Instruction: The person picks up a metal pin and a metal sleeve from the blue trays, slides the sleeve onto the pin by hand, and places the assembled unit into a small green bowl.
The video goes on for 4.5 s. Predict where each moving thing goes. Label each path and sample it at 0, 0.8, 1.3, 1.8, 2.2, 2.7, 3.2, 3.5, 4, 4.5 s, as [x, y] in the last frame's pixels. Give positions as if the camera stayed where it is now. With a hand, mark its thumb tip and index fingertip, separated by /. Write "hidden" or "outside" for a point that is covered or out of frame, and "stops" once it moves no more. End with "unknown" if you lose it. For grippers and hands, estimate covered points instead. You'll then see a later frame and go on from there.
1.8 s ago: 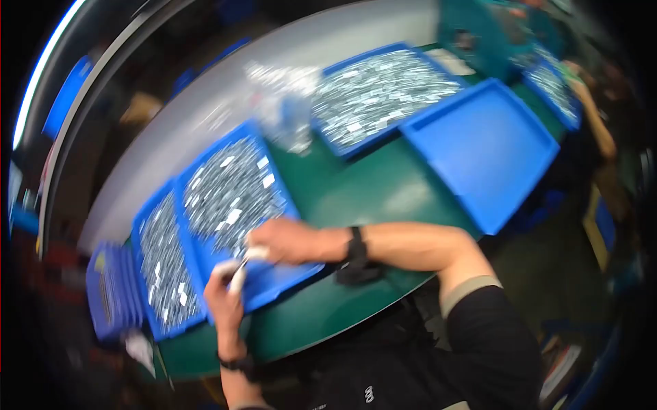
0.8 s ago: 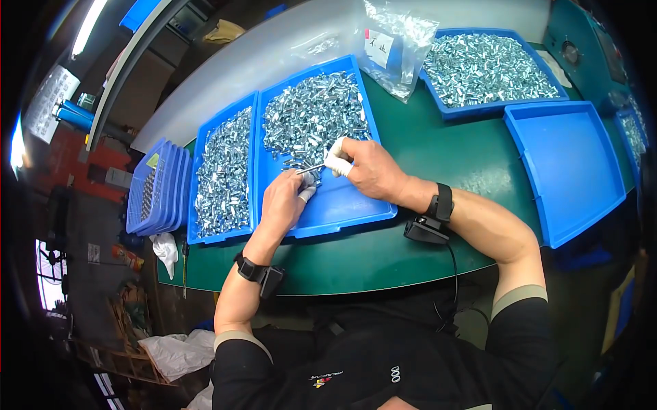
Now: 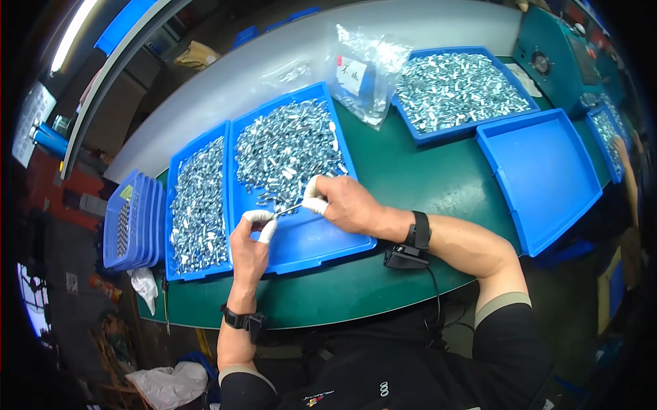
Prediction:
thin metal pin: [291, 209] [286, 221] [286, 222] [285, 222] [286, 221] [284, 218] [293, 197] [287, 191] [289, 193] [291, 202]
left hand: [274, 222]/[269, 218] [278, 229]/[276, 221] [276, 227]/[275, 222] [273, 226]/[271, 220] [270, 224]/[268, 218] [268, 223]/[267, 216] [268, 210]/[265, 204] [195, 207]/[188, 199] [277, 221]/[271, 213] [272, 218]/[268, 209]
right hand: [304, 203]/[311, 200] [299, 223]/[306, 220] [293, 227]/[304, 221] [294, 228]/[300, 218] [291, 227]/[299, 218] [291, 222]/[299, 214] [309, 193]/[315, 187] [307, 187]/[311, 192] [309, 190]/[312, 190] [307, 198]/[313, 196]

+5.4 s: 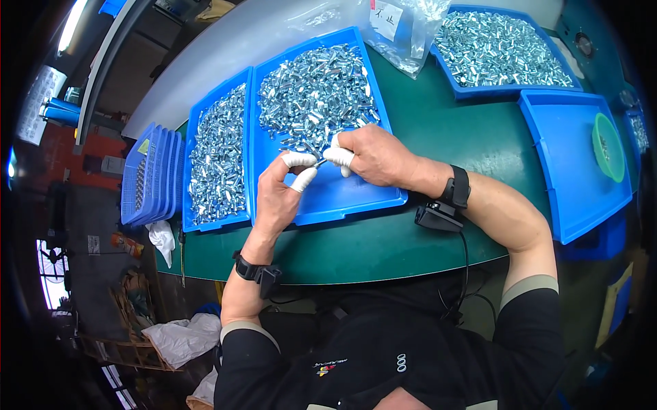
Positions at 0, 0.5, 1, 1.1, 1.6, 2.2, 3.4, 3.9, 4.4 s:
thin metal pin: [321, 162] [314, 160] [303, 161] [303, 161] [303, 162] [304, 162] [311, 167] hidden hidden
small metal sleeve: hidden hidden hidden hidden hidden [283, 168] [306, 173] [312, 171] [333, 165]
left hand: [312, 171]/[310, 161] [274, 159]/[271, 144] [277, 165]/[276, 158] [276, 166]/[276, 159] [271, 169]/[267, 158] [279, 174]/[275, 168] [304, 177]/[300, 172] [318, 174]/[313, 166] [324, 174]/[321, 167]
right hand: [330, 153]/[340, 160] [328, 149]/[338, 156] [320, 159]/[326, 156] [314, 156]/[326, 157] [312, 155]/[325, 157] [314, 154]/[325, 154] [310, 163]/[327, 161] [314, 170]/[332, 172] [512, 72]/[517, 67]

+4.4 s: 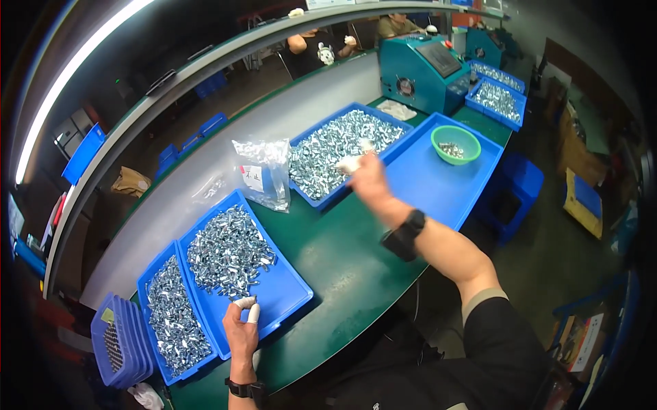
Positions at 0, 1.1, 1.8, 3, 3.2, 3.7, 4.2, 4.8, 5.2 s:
small metal sleeve: [255, 300] [255, 302] [254, 303] [255, 311] [257, 312] [253, 312] [245, 312] stops
right hand: [338, 168]/[343, 160] [448, 133]/[462, 139] [452, 131]/[457, 137] [259, 308]/[255, 302] [261, 309]/[262, 303] [261, 310]/[261, 302] [257, 304]/[258, 297] [254, 306]/[262, 297] [251, 304]/[255, 297]

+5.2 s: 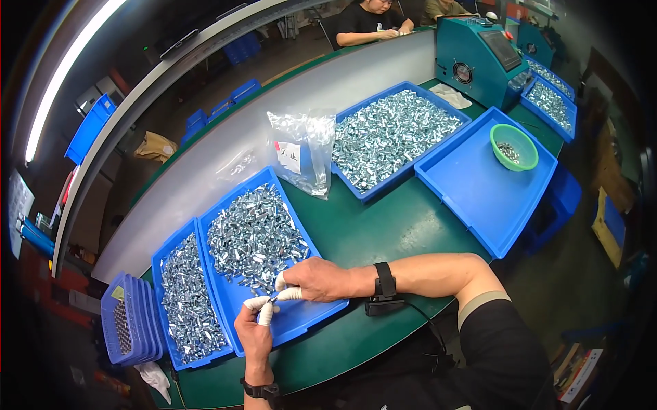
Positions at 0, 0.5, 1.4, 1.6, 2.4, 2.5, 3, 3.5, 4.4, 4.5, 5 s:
small metal sleeve: [271, 301] [268, 301] [252, 302] [206, 294] hidden hidden hidden hidden hidden hidden hidden
small metal sleeve: hidden hidden hidden hidden hidden [239, 284] [265, 304] [264, 305] [264, 305] [266, 305] [274, 305]
left hand: [270, 304]/[268, 300] [268, 305]/[265, 299] [249, 303]/[248, 301] [204, 299]/[204, 297] [241, 291]/[237, 282] [240, 291]/[237, 282] [265, 311]/[260, 303] [263, 311]/[259, 304] [265, 310]/[261, 303] [266, 311]/[262, 304] [275, 310]/[272, 302]
right hand: [282, 299]/[286, 290] [281, 301]/[289, 290] [281, 286]/[285, 282] [286, 286]/[289, 279] [284, 292]/[289, 286] [283, 293]/[289, 286] [277, 292]/[285, 286] [280, 288]/[287, 283] [282, 290]/[287, 286] [282, 291]/[288, 287] [282, 299]/[294, 290]

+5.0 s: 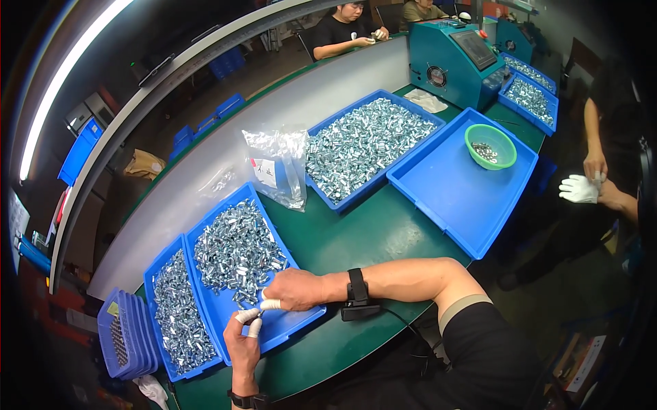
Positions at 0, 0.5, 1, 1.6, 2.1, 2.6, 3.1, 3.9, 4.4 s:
thin metal pin: [261, 312] [261, 312] [262, 311] [260, 310] [260, 311] [258, 315] [259, 302] [260, 307] [258, 296]
left hand: [260, 320]/[256, 312] [262, 318]/[258, 310] [262, 319]/[257, 311] [260, 318]/[256, 311] [258, 317]/[254, 311] [253, 321]/[252, 317] [201, 307]/[192, 297] [236, 308]/[233, 301] [242, 305]/[241, 298]
right hand: [265, 308]/[278, 300] [267, 312]/[275, 301] [268, 312]/[275, 301] [268, 312]/[274, 301] [265, 313]/[279, 302] [263, 312]/[268, 302] [267, 297]/[270, 291] [270, 300]/[271, 293] [267, 292]/[272, 287]

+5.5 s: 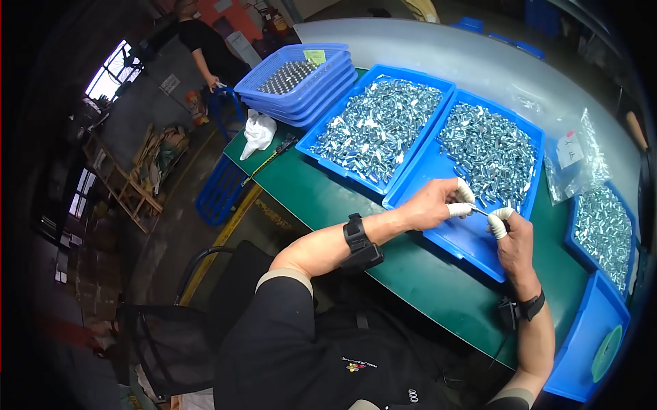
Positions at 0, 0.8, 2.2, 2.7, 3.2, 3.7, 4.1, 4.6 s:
thin metal pin: [480, 211] [469, 204] [474, 212] [469, 204] [467, 206] [474, 200] [475, 204] [470, 199]
small metal sleeve: hidden [444, 198] [471, 211] hidden hidden hidden hidden hidden
small metal sleeve: hidden hidden hidden hidden [450, 179] [457, 192] [470, 199] [415, 129]
left hand: [470, 210]/[470, 205] [440, 200]/[445, 192] [465, 215]/[470, 207] [425, 147]/[429, 135] [442, 184]/[449, 176] [454, 189]/[455, 181] [470, 202]/[469, 195] [416, 138]/[414, 127]

